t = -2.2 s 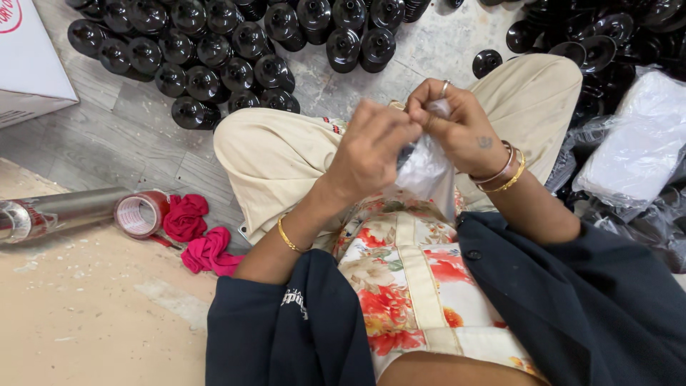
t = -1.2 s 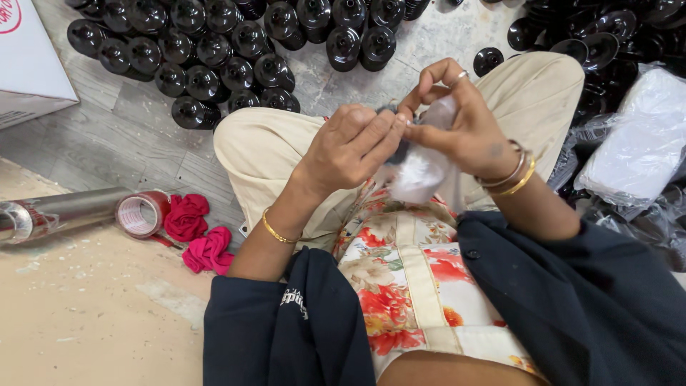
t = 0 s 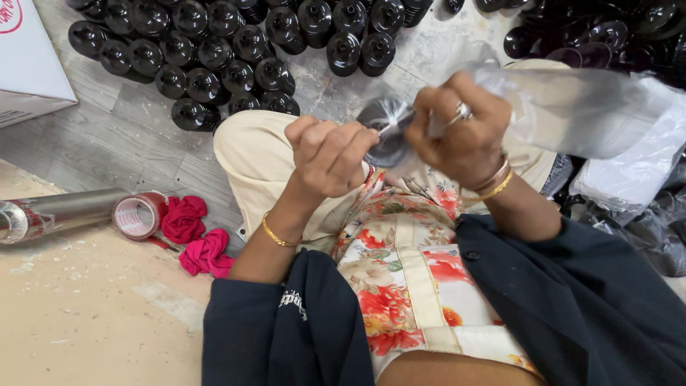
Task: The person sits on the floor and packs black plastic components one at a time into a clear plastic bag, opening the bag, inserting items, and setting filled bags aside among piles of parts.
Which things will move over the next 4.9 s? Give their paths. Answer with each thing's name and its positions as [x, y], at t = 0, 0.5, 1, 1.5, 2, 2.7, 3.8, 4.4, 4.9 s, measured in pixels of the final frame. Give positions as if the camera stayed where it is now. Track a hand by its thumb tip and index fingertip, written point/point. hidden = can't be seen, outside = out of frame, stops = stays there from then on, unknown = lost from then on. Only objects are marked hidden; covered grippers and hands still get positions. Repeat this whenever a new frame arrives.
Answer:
bagged stack of black plastic parts: [384, 131] [166, 53] hidden hidden hidden hidden hidden hidden hidden
bunch of clear plastic bags: [557, 107] [520, 104] [466, 111] [407, 138] [407, 140] [415, 136] [396, 135] [387, 152] [387, 100]
clear plastic bag: hidden hidden hidden hidden hidden hidden hidden [372, 131] [376, 84]
left hand: [359, 135]/[371, 126] [138, 33]/[131, 27] unknown
right hand: [414, 110]/[415, 104] [444, 79]/[450, 81] [444, 76]/[449, 65] [416, 91]/[423, 69] [411, 86]/[416, 89] [442, 56]/[432, 73] [411, 72]/[414, 81] [412, 84]/[431, 108] [394, 46]/[407, 41]

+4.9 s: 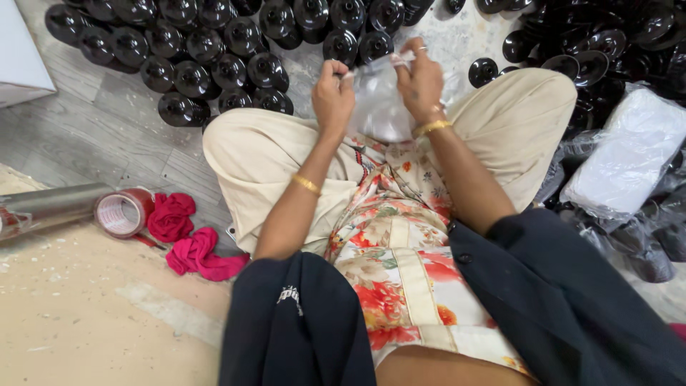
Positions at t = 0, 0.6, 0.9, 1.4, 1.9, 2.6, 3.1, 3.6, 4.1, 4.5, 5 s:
bunch of clear plastic bags: [384, 107] [421, 100] [422, 96] [391, 108] [403, 93] [424, 149] [434, 173] [474, 196] [500, 204] [569, 236] [591, 225]
stack of black plastic parts: [375, 48] [367, 69] [368, 91] [360, 97] [357, 91] [422, 214] [458, 272] [482, 305] [471, 273] [489, 284] [500, 284]
clear plastic bag: [373, 91] [365, 81] [366, 96] [359, 102] [358, 96] [415, 230] [436, 270] [451, 288] [450, 257] [471, 263] [476, 270]
left hand: [349, 75]/[343, 72] [347, 58]/[346, 60] [346, 64]/[347, 70] [341, 73]/[343, 77] [336, 66]/[345, 64] [419, 228]/[421, 167] [421, 258]/[449, 250] [422, 285]/[456, 272] [439, 284]/[452, 239] [474, 281]/[477, 248] [462, 250]/[463, 246]
right hand: [392, 55]/[405, 51] [382, 45]/[387, 48] [376, 59]/[372, 63] [364, 76]/[370, 84] [371, 68]/[367, 52] [443, 177]/[395, 176] [469, 232]/[413, 208] [498, 239]/[430, 206] [486, 220]/[462, 217] [499, 229]/[496, 225] [505, 284]/[508, 262]

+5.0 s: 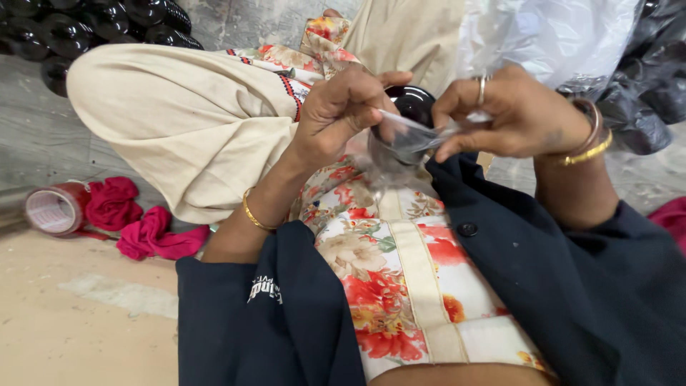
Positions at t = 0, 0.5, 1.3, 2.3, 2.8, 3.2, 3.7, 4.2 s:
bunch of clear plastic bags: [525, 43] [521, 36] [552, 30] [601, 8] [478, 127] [453, 160] [431, 155] [438, 139]
stack of black plastic parts: [407, 123] [402, 133] [410, 133] [381, 91] [389, 67] [392, 129] [388, 109] [392, 90]
clear plastic bag: [407, 142] [404, 144] [412, 148] [395, 87] [397, 65] [396, 129] [389, 106] [394, 90]
left hand: [377, 115]/[378, 111] [372, 126]/[367, 125] [375, 156]/[395, 146] [360, 109]/[365, 70] [363, 121]/[385, 93] [396, 114]/[408, 99] [388, 86]/[399, 65] [382, 98]/[392, 78]
right hand: [449, 154]/[447, 127] [475, 101]/[454, 102] [454, 137]/[450, 130] [445, 83]/[461, 66] [444, 33]/[440, 49] [424, 90]/[410, 79] [410, 87]/[407, 89] [410, 84]/[409, 83]

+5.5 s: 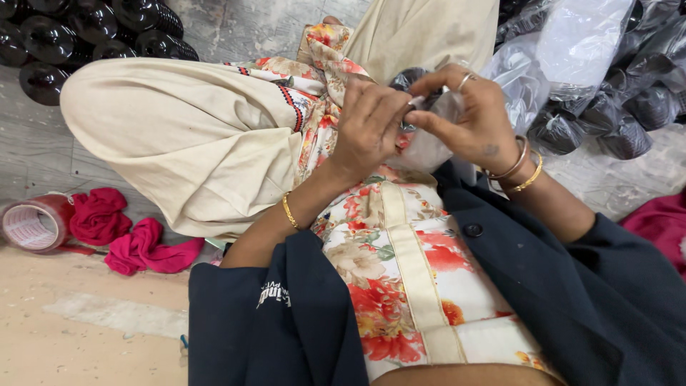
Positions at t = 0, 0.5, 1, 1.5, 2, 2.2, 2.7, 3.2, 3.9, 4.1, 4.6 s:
bunch of clear plastic bags: [504, 91] [547, 67] [487, 124] [478, 111] [444, 151] [492, 86] [491, 79] [534, 65] [428, 91] [421, 78] [394, 74]
stack of black plastic parts: [414, 94] [428, 87] [409, 100] [406, 113] [406, 122] [408, 98] [395, 93] [394, 90] hidden hidden hidden
clear plastic bag: [414, 96] [426, 89] [409, 97] [406, 113] [406, 120] [408, 98] [396, 93] [394, 90] hidden hidden hidden
left hand: [404, 106]/[404, 96] [390, 117]/[406, 97] [428, 146]/[439, 131] [410, 107]/[412, 95] [401, 113]/[412, 99] [405, 107]/[408, 96] [403, 112]/[401, 100] [385, 109]/[392, 91] unknown
right hand: [414, 113]/[420, 92] [455, 80]/[456, 81] [437, 92]/[440, 99] [422, 100]/[425, 102] [421, 112]/[431, 77] [418, 107]/[435, 84] [418, 103]/[413, 90] [415, 102]/[416, 94] [445, 61]/[443, 10] [434, 40]/[444, 0] [388, 12]/[407, 17]

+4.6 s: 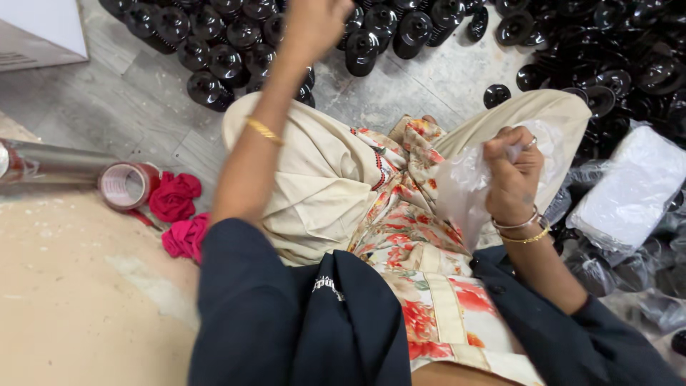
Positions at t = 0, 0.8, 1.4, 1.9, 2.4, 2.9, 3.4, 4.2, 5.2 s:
bunch of clear plastic bags: [477, 182] [439, 184] [455, 191] [454, 189] [457, 199] [438, 123] [424, 137] [435, 132] [479, 174]
stack of black plastic parts: [361, 53] [396, 89] [392, 95] [392, 95] [392, 95] [392, 95] [392, 95] [392, 92] [453, 104]
clear plastic bag: hidden hidden hidden [433, 157] [410, 170] [388, 97] [389, 97] [391, 88] [422, 104]
left hand: [354, 13]/[352, 12] [413, 92]/[409, 79] [443, 142]/[441, 149] [421, 134]/[419, 128] [381, 155]/[386, 144] [364, 71]/[361, 69] [367, 75]/[363, 80] [368, 85]/[376, 88] [397, 101]/[394, 100]
right hand: [487, 144]/[499, 152] [471, 138]/[480, 135] [470, 133]/[466, 141] [478, 123]/[465, 141] [447, 167]/[473, 171] [409, 59]/[416, 64] [400, 83]/[410, 65] [398, 98]/[403, 91] [457, 79]/[458, 84]

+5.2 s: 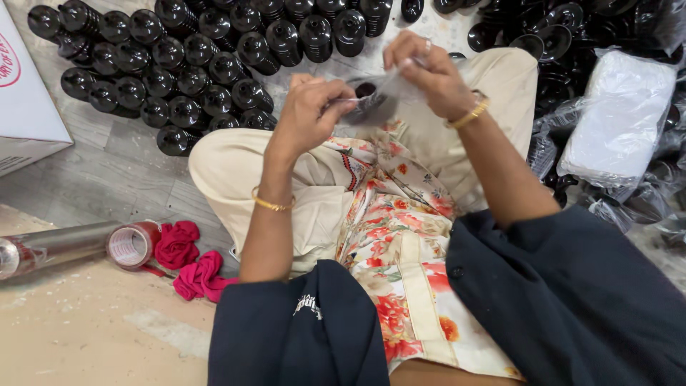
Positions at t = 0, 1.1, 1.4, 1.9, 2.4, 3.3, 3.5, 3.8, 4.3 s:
bunch of clear plastic bags: [445, 150] [546, 85] [460, 164] [446, 177] [512, 98] [528, 109] [507, 123] [499, 130] [494, 136]
stack of black plastic parts: [370, 103] [379, 156] [394, 128] [404, 160] [399, 124] [400, 149] [399, 153] [402, 147] [394, 158]
clear plastic bag: [372, 99] [376, 124] [395, 109] [403, 141] [397, 109] [404, 129] [403, 134] [404, 131] [398, 142]
left hand: [349, 103]/[346, 103] [345, 135]/[354, 116] [372, 158]/[394, 146] [395, 138]/[412, 124] [386, 124]/[401, 106] [388, 139]/[399, 129] [381, 143]/[395, 125] [390, 141]/[400, 121] [390, 149]/[398, 132]
right hand: [396, 67]/[399, 71] [416, 109]/[419, 109] [426, 87]/[426, 99] [418, 111]/[415, 118] [404, 135]/[403, 131] [412, 127]/[411, 113] [411, 133]/[409, 104] [412, 133]/[416, 118] [406, 143]/[414, 135]

